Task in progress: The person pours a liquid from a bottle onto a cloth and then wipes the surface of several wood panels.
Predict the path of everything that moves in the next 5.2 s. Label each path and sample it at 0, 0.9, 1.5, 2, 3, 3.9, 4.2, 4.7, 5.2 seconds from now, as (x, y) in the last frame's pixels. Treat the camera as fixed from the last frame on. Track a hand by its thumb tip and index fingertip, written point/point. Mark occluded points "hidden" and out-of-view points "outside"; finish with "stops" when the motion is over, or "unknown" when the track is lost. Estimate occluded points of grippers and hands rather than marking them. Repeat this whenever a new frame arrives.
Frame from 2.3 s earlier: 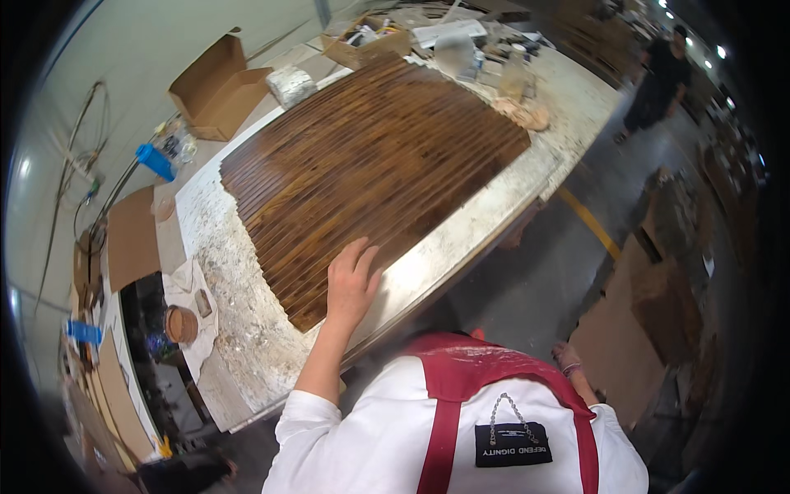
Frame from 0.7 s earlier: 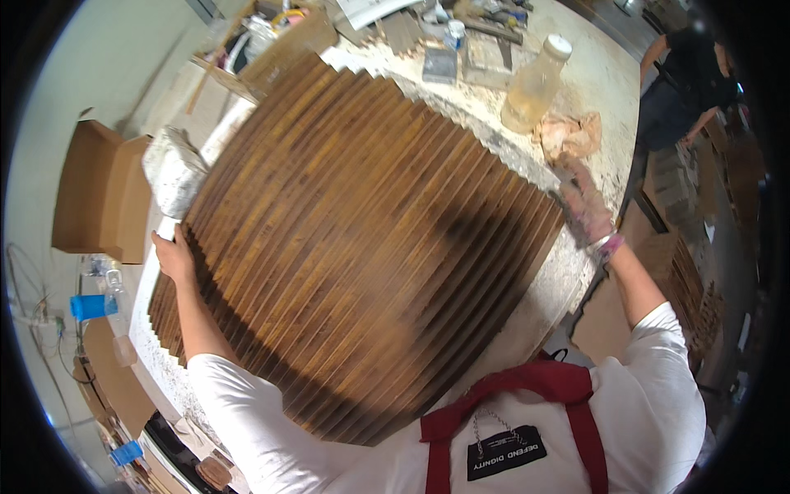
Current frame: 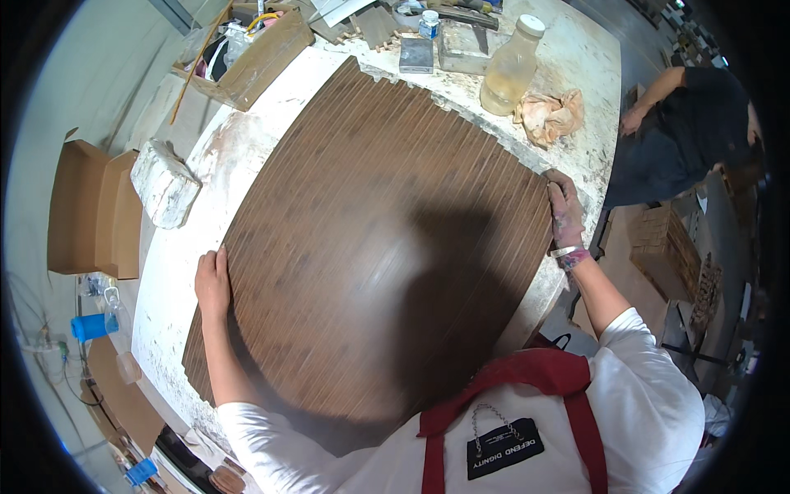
bunch of brown wood-grain strips: (364, 247) (349, 348) (343, 344) (344, 334) (341, 275) (339, 277) (343, 274) (387, 270) (387, 270)
orange-stained cloth: (549, 116) (549, 116) (549, 116) (549, 116) (549, 116) (549, 116) (549, 116) (549, 116) (518, 113)
left hand: (221, 251)/(217, 258) outside/(305, 476) (315, 490)/(309, 469) (257, 470)/(251, 455) (178, 400)/(183, 382) (172, 373)/(177, 357) (178, 372)/(178, 360) (283, 339)/(258, 309) (337, 336)/(307, 314)
right hand: (552, 185)/(547, 177) (547, 134)/(528, 129) (521, 130)/(513, 119) (530, 129)/(518, 119) (377, 71)/(394, 72) (335, 55)/(352, 49) (335, 74)/(346, 52) (591, 134)/(586, 117) (541, 111)/(540, 100)

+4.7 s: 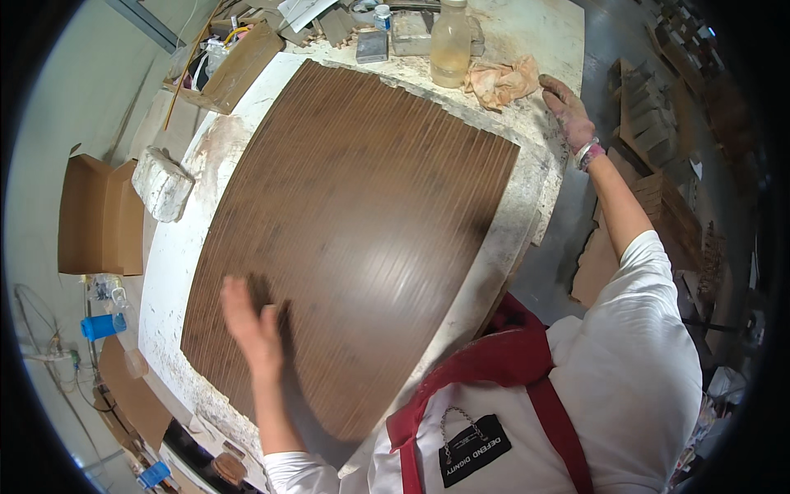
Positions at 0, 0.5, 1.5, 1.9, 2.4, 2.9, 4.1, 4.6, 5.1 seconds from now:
orange-stained cloth: (501, 83) (479, 89) (554, 106) (513, 122) (576, 118) (558, 104) (513, 110) (548, 80) (542, 101)
clear bottle with white cap and yellowish liquid: (451, 43) (451, 43) (451, 43) (451, 43) (451, 43) (451, 43) (449, 35) (514, 77) (525, 83)
left hand: (264, 308)/(239, 280) (313, 305)/(285, 286) (469, 273)/(438, 229) (457, 276)/(435, 236) (461, 259)/(453, 230) (553, 69)/(543, 78) (461, 64)/(428, 42) (481, 103)/(487, 60) (491, 101)/(507, 67)
right hand: (543, 93)/(539, 79) (500, 83)/(500, 74) (570, 92)/(552, 83) (501, 146)/(498, 141) (607, 100)/(596, 92) (616, 100)/(595, 82) (530, 102)/(520, 97) (580, 81)/(560, 71) (568, 92)/(553, 83)

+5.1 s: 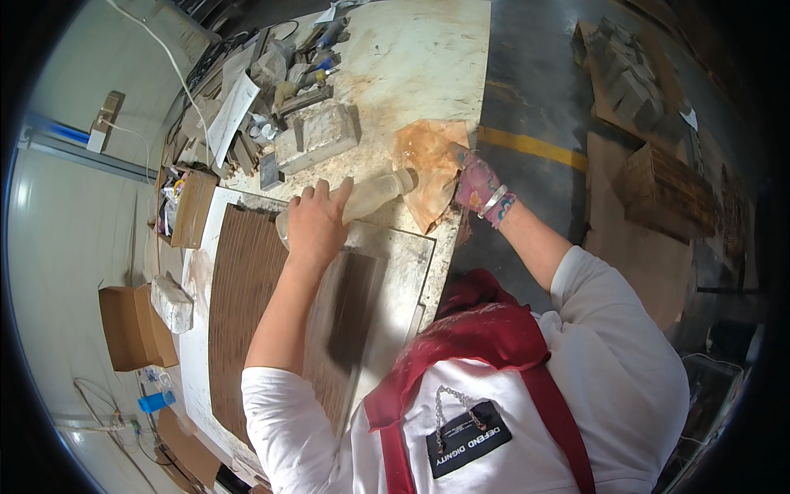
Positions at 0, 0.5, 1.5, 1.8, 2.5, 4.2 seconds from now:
orange-stained cloth: (430, 167) (443, 166) (413, 157) (398, 190) (303, 359) (387, 256)
clear bottle with white cap and yellowish liquid: (354, 201) (366, 191) (303, 171) (314, 172) stops
left hand: (342, 220)/(346, 180) (340, 212)/(350, 175) (319, 179)/(287, 166) (296, 203)/(285, 196) (350, 444)/(310, 430) (346, 441)/(312, 431)
right hand: (451, 147)/(433, 143) (456, 151)/(445, 146) (442, 139)/(420, 142) (431, 160)/(400, 170) (336, 379)/(323, 365) (406, 253)/(394, 238)

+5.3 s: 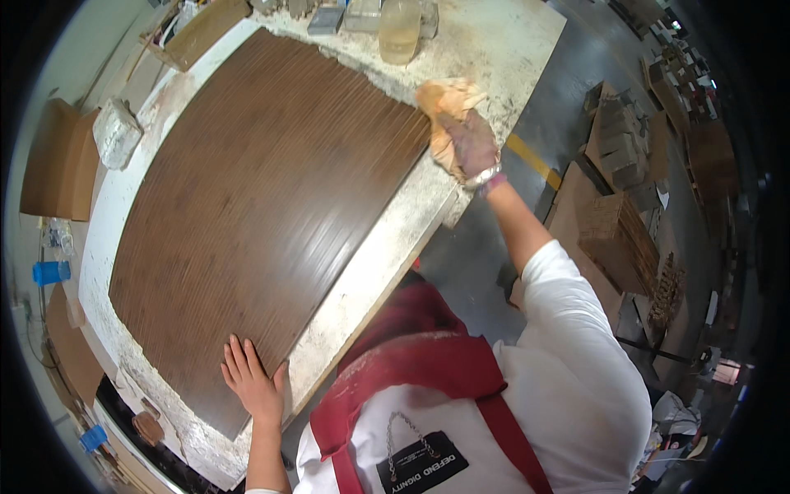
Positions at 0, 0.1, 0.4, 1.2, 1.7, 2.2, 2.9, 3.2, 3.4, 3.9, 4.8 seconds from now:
orange-stained cloth: (449, 117) (430, 121) (429, 126) (396, 155) (409, 132) (467, 120) (412, 118) (461, 133) (452, 128) (440, 138) (404, 127)
left hand: (280, 367)/(243, 343) (278, 363)/(241, 337) (281, 365)/(244, 341) (303, 335)/(274, 300) (298, 335)/(275, 302) (300, 327)/(291, 297) (298, 331)/(297, 306) (305, 330)/(301, 303) (331, 309)/(319, 275) (327, 299)/(338, 271) (331, 294)/(343, 266)
right hand: (445, 131)/(445, 120) (443, 138)/(444, 125) (431, 142)/(427, 127) (413, 160)/(403, 141) (432, 134)/(428, 122) (465, 108)/(460, 91) (427, 124)/(415, 114) (453, 102)/(456, 93) (453, 103)/(448, 108) (447, 119)/(445, 111) (418, 142)/(407, 137)

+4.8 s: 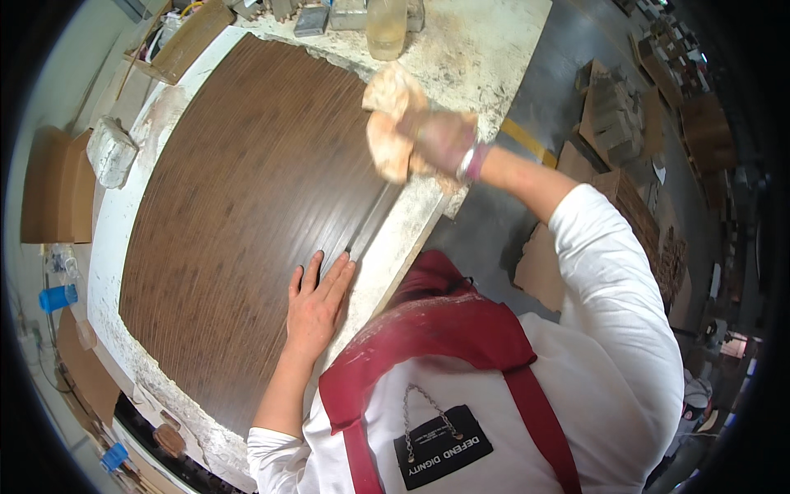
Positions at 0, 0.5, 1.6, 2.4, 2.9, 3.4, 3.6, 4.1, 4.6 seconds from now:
orange-stained cloth: (397, 123) (390, 151) (407, 123) (340, 192) (367, 161) (435, 132) (409, 123) (409, 125) (430, 124)
left hand: (339, 292)/(349, 264) (340, 295)/(351, 264) (339, 295)/(350, 263) (342, 290)/(340, 253) (342, 288)/(340, 251) (352, 290)/(355, 255) stops
right hand: (412, 137)/(401, 133) (408, 155)/(393, 143) (427, 116)/(415, 112) (370, 171)/(365, 164) (382, 138)/(372, 141) (436, 105)/(432, 94) (421, 135)/(410, 121) (425, 125)/(415, 116) (437, 110)/(430, 98)

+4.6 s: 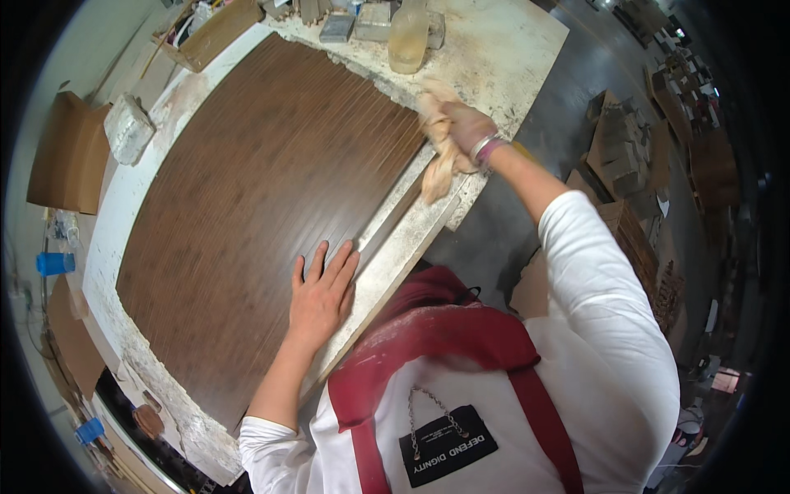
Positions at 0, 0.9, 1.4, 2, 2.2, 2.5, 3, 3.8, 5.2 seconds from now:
orange-stained cloth: (441, 138) (467, 126) (436, 124) (446, 125) (355, 191) (357, 174) (375, 146) (430, 128) (344, 263)
left hand: (349, 286)/(356, 254) (348, 293)/(338, 245) (339, 282)/(328, 241) (342, 295)/(333, 257) stops
right hand: (448, 126)/(443, 114) (456, 121)/(458, 123) (431, 99)/(432, 98) (435, 128)/(432, 131) (370, 172)/(363, 174) (370, 171)/(369, 170) (392, 144)/(385, 136) (433, 132)/(421, 120) (424, 258)/(412, 232)

